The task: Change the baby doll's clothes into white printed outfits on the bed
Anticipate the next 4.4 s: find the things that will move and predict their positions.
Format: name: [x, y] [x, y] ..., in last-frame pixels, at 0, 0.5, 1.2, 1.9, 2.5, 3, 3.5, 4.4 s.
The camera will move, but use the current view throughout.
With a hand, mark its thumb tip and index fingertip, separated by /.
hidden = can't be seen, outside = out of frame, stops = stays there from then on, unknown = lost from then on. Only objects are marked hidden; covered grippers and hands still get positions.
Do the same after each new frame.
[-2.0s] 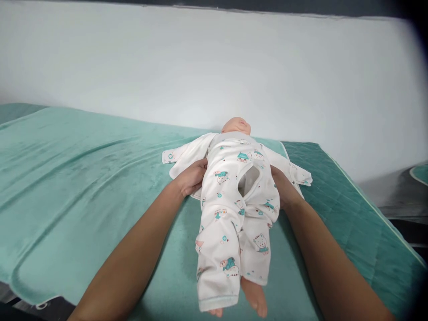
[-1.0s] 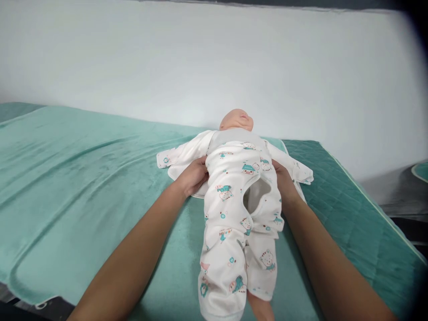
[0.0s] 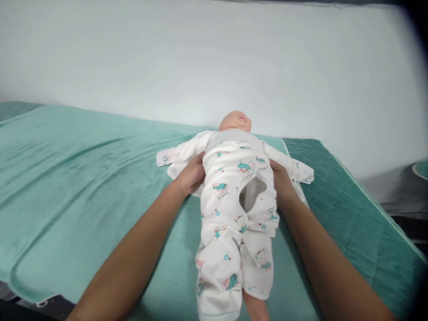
white printed baby pants: [237, 218] [237, 218] [236, 216] [235, 218] [235, 221] [234, 219] [234, 210] [234, 213]
left hand: [222, 167]/[222, 157] [222, 166]/[223, 158] [212, 165]/[214, 158] [213, 152]/[218, 149] [222, 153]/[217, 153] [220, 140]/[216, 144] [217, 136]/[214, 140] [199, 171]/[207, 159]
right hand: [253, 167]/[252, 161] [255, 167]/[250, 163] [257, 170]/[255, 164] [265, 157]/[262, 157] [257, 157]/[256, 154] [249, 154]/[250, 156] [247, 136]/[247, 140] [260, 217]/[255, 205]

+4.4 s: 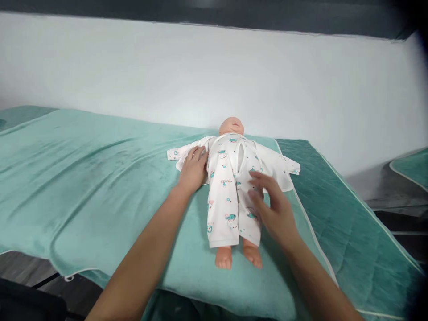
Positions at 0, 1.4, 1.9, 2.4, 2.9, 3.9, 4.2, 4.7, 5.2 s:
white printed baby pants: [234, 191] [234, 197] [236, 197] [237, 193] [232, 190] [231, 201] stops
white printed baby shirt: [269, 161] [269, 161] [269, 161] [269, 161] [269, 161] [269, 161] [274, 173] [274, 168] [196, 158]
left hand: [204, 164]/[210, 154] [193, 191]/[203, 186] [197, 193]/[204, 185] [214, 185]/[219, 182] [221, 190]/[223, 174] [199, 185]/[203, 186] [189, 182]/[190, 176] [187, 181]/[188, 177] [178, 170]/[173, 168]
right hand: [254, 192]/[250, 183] [263, 254]/[258, 250] [276, 236]/[271, 231] [254, 189]/[250, 187] [245, 192]/[240, 185] [260, 201]/[253, 202] [284, 185]/[293, 189] [299, 164]/[298, 163] [248, 185]/[243, 184]

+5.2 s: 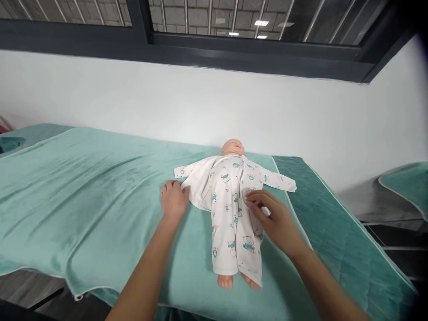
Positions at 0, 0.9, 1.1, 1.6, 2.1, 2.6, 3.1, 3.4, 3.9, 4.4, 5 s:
white printed baby shirt: [207, 180] [235, 185] [236, 186] [236, 185] stops
left hand: [187, 188]/[182, 185] [232, 150]/[234, 153] [236, 154]/[236, 157] [237, 153]/[237, 154] [238, 155]/[237, 151] [234, 156]/[238, 156] [234, 167]/[236, 165] [237, 167]/[238, 166] [240, 165]/[241, 166] [240, 167]/[239, 166] [239, 168]/[235, 163]
right hand: [252, 204]/[247, 203] [242, 157]/[243, 161] [242, 154]/[241, 157] [240, 154]/[238, 154] [236, 158]/[238, 156] [238, 158]/[238, 155] [240, 168]/[244, 169] [243, 168]/[243, 171] [245, 167]/[244, 166] [238, 171]/[240, 169] [236, 174]/[238, 167]

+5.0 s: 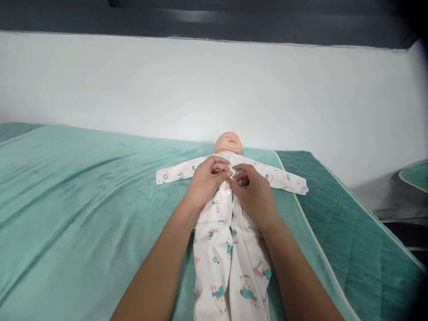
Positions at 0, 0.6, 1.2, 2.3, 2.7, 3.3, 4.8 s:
left hand: [233, 173]/[229, 164] [232, 181]/[230, 183] [238, 189]/[235, 191] [234, 192]/[233, 195] [230, 193]/[231, 189] [229, 196]/[228, 206] [235, 173]/[236, 156]
right hand: [230, 180]/[233, 170] [239, 196]/[248, 199] [239, 187]/[239, 197] [241, 181]/[239, 190] [239, 182]/[238, 193] [261, 173]/[253, 170] [237, 167]/[232, 159]

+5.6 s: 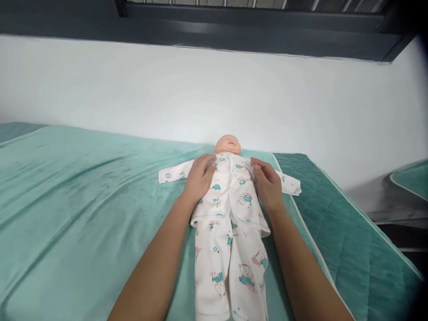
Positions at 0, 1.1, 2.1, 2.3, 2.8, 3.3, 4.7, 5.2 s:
left hand: [214, 164]/[217, 157] [187, 274]/[198, 255] outside outside outside outside outside outside
right hand: [256, 167]/[252, 161] outside/[277, 310] outside outside/[281, 317] outside outside unknown

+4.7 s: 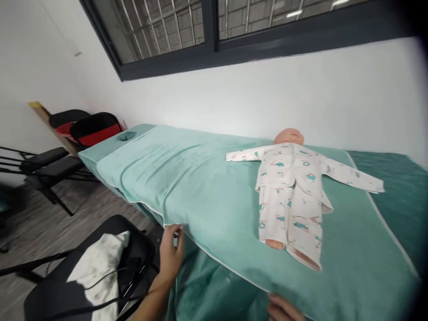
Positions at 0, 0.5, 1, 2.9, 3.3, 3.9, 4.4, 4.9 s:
cream garment with pale green print: [97, 272] [106, 275] [169, 253] hidden hidden outside stops
left hand: [181, 232]/[182, 227] [114, 252]/[99, 261] [166, 253]/[155, 242] unknown

